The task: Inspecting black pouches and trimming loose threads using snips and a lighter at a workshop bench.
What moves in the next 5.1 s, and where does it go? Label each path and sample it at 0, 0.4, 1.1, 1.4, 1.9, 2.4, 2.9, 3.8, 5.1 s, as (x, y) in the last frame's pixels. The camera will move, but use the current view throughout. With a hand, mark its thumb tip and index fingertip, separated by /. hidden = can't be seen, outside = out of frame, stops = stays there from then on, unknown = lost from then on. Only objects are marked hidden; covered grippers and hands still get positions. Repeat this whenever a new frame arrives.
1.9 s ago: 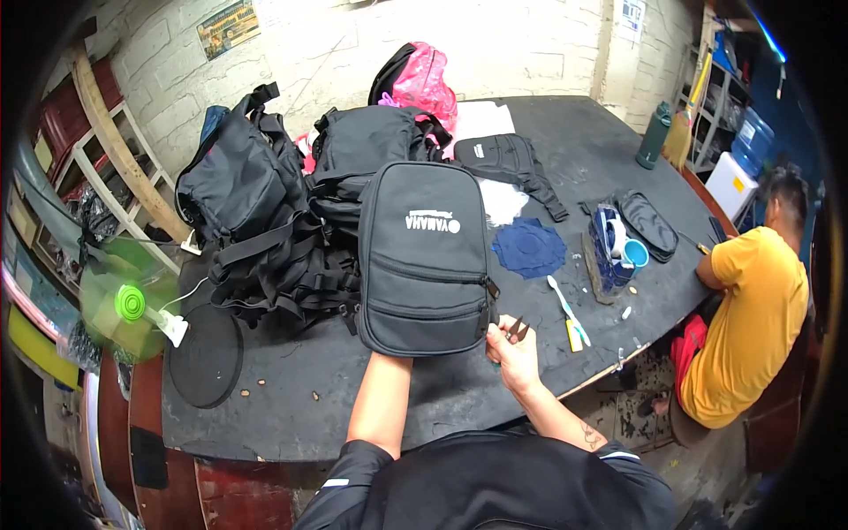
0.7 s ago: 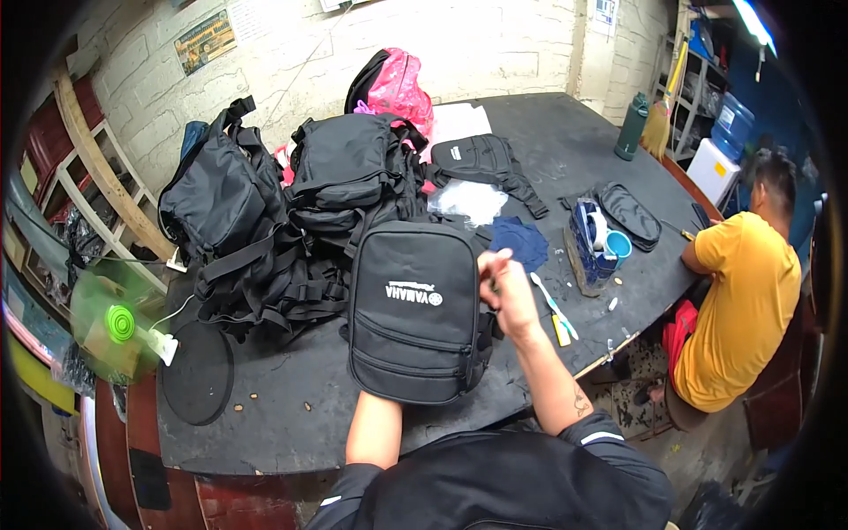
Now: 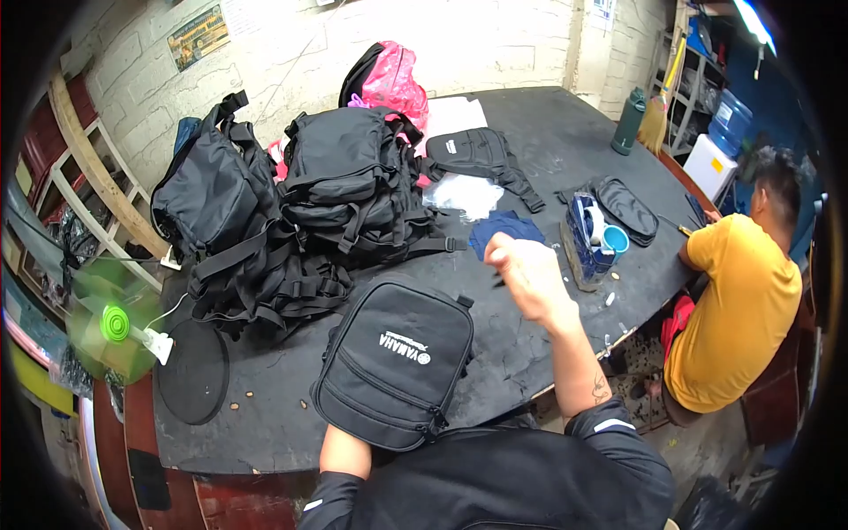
black Yamaha pouch: (395, 363) (400, 374) (401, 376) (402, 378) (402, 375) (406, 375) (408, 379) (404, 379) (408, 373)
thread snips with green handles: (501, 276) (478, 295) (480, 297) (499, 272) (507, 271) (479, 312) (492, 294) (496, 325) (495, 308)
left hand: (464, 333)/(449, 324) (449, 356)/(446, 330) (430, 355)/(433, 326) (430, 356)/(431, 332) (434, 360)/(435, 337) (439, 358)/(439, 335) (437, 362)/(437, 340) (476, 354)/(470, 338) (480, 350)/(478, 327)
right hand: (482, 262)/(495, 262) (465, 312)/(466, 290) (456, 310)/(462, 302) (516, 249)/(485, 266) (486, 264)/(488, 265) (481, 330)/(462, 310) (484, 315)/(470, 298) (495, 333)/(494, 318) (495, 315)/(501, 302)

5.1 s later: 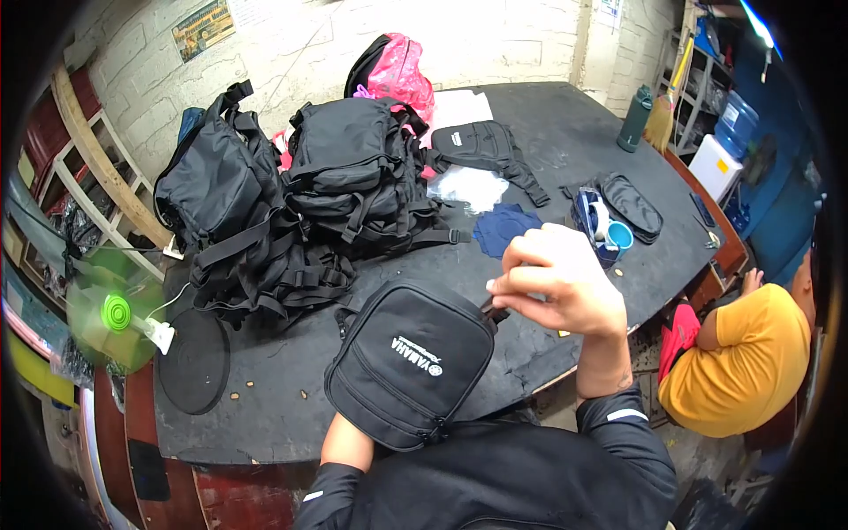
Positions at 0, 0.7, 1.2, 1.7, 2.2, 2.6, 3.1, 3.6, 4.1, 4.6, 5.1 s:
black Yamaha pouch: (411, 363) (403, 307) (427, 238) (406, 240) (419, 247) (403, 254) (400, 265) (407, 265) (410, 263) (413, 260) (404, 258)
thread snips with green handles: (501, 299) (532, 265) (530, 280) (523, 282) (515, 259) (515, 264) (480, 275) (470, 280) (491, 262) (487, 246) (493, 284)
left hand: (484, 342)/(483, 319) (437, 302)/(447, 265) (385, 248)/(413, 220) (375, 256)/(396, 229) (442, 264)/(421, 226) (432, 267)/(408, 225) (420, 269)/(396, 232) (437, 274)/(416, 232) unknown
right hand: (500, 307)/(507, 294) (511, 300)/(517, 262) (520, 271)/(512, 282) (499, 271)/(503, 299) (485, 253)/(492, 248) (500, 277)/(505, 243) (491, 284)/(471, 252) (491, 284)/(468, 263) (496, 271)/(488, 247) (493, 249)/(491, 234) (504, 282)/(498, 263)

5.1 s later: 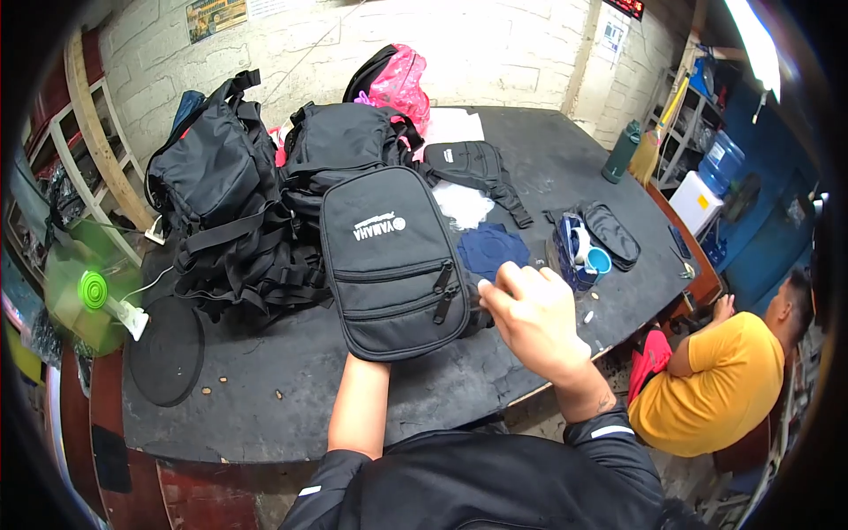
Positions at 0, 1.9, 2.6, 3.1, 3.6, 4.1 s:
black Yamaha pouch: (395, 264) (408, 354) (408, 339) (408, 334) (394, 328) (395, 327)
thread snips with green handles: (482, 294) (489, 256) (511, 294) (529, 278) (537, 268) (522, 284)
left hand: (441, 276)/(423, 228) (418, 343)/(422, 319) (430, 317)/(433, 297) (429, 308)/(431, 291) (456, 297)/(460, 271) (431, 330)/(431, 300)
right hand: (493, 293)/(489, 274) (469, 259)/(471, 268) (485, 294)/(490, 285) (519, 276)/(511, 291) (532, 255)/(510, 271) (504, 276)/(493, 289)

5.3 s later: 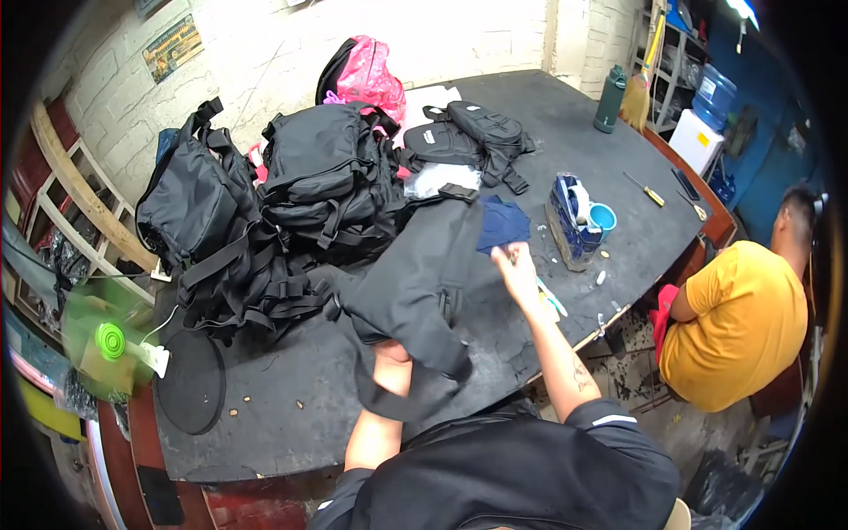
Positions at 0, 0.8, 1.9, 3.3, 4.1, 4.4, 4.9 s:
black Yamaha pouch: (413, 285) (447, 257) (417, 272) (427, 268) (436, 267) (440, 280) (437, 282)
thread snips with green handles: (511, 254) hidden (503, 275) (484, 263) (490, 251) (522, 212) (465, 255)
left hand: (404, 320)/(397, 298) (404, 264)/(426, 251) (410, 266)/(407, 246) (456, 268)/(434, 244) (451, 263)/(447, 248) (444, 267)/(439, 249) (450, 267)/(446, 248)
right hand: (493, 253)/(507, 251) (513, 193)/(446, 204) (503, 272)/(505, 276) (467, 264)/(486, 263) (462, 250)/(470, 241) (503, 210)/(508, 210) (462, 254)/(466, 245)

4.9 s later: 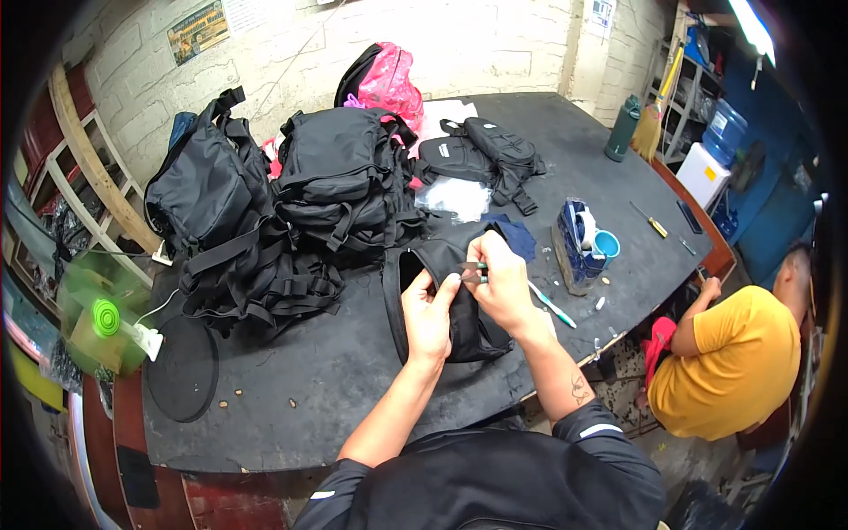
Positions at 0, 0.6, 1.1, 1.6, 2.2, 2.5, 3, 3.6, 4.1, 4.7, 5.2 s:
black Yamaha pouch: (444, 294) (446, 291) (451, 288) (450, 285) (448, 284) (448, 283) (451, 281) (439, 273) stops
thread snips with green handles: (473, 269) (481, 271) (484, 268) (480, 268) (475, 270) (473, 269) (506, 258) (506, 275) (482, 275) (508, 299) (549, 292)
left hand: (458, 280)/(456, 261) (439, 258)/(439, 249) (438, 257)/(437, 256) (438, 257)/(438, 259) (436, 259)/(434, 267) (437, 259)/(432, 271) (457, 265)/(446, 240) (454, 271)/(426, 236) (456, 272)/(426, 238) (459, 290)/(424, 228) (425, 244)/(422, 218)
right hand: (470, 268)/(476, 260) (483, 271)/(490, 254) (486, 275)/(487, 256) (487, 273)/(485, 254) (479, 276)/(480, 257) (477, 274)/(478, 256) (489, 266)/(486, 258) (483, 275)/(490, 260) (480, 283)/(486, 277) (479, 329)/(486, 303) (540, 297)/(556, 283)

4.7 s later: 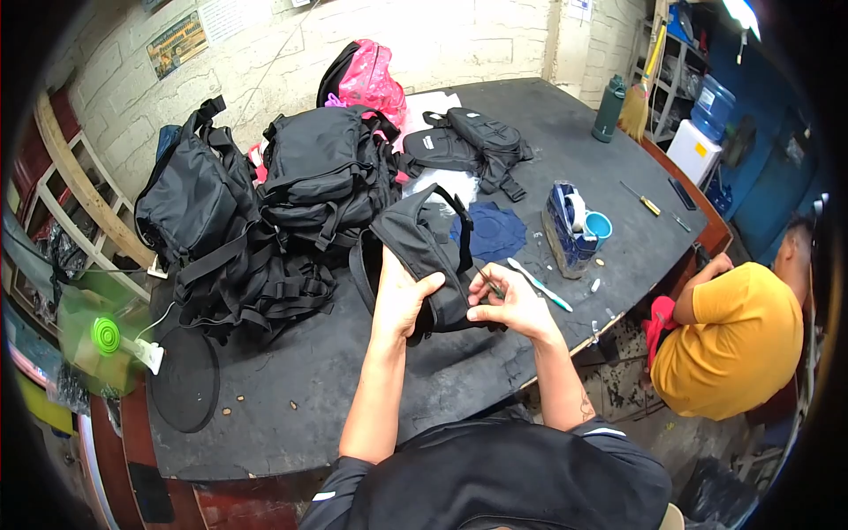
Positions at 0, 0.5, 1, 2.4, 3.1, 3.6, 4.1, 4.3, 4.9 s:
black Yamaha pouch: (421, 265) (424, 262) (445, 254) (450, 258) (448, 252) (441, 248) (440, 241) (435, 245) (434, 238)
thread snips with green handles: (490, 285) (538, 276) (549, 276) stops
yellow lighter: hidden hidden (536, 302) (522, 280) (505, 278) (501, 278) (479, 284) (472, 288) (478, 281)
left hand: (445, 281)/(407, 221) (407, 237)/(403, 212) (489, 256)/(448, 216) (486, 277)/(437, 220) (473, 258)/(461, 229) (470, 257)/(458, 229) (433, 237)/(433, 217) (420, 238)/(428, 218) (421, 235)/(431, 223)
right hand: (470, 318)/(475, 291) (532, 282)/(547, 267) (534, 310)/(547, 296) (502, 274)/(503, 278) (490, 273)/(504, 269) (483, 271)/(499, 264) (457, 274)/(470, 270) (450, 280)/(465, 274) (455, 274)/(466, 269)

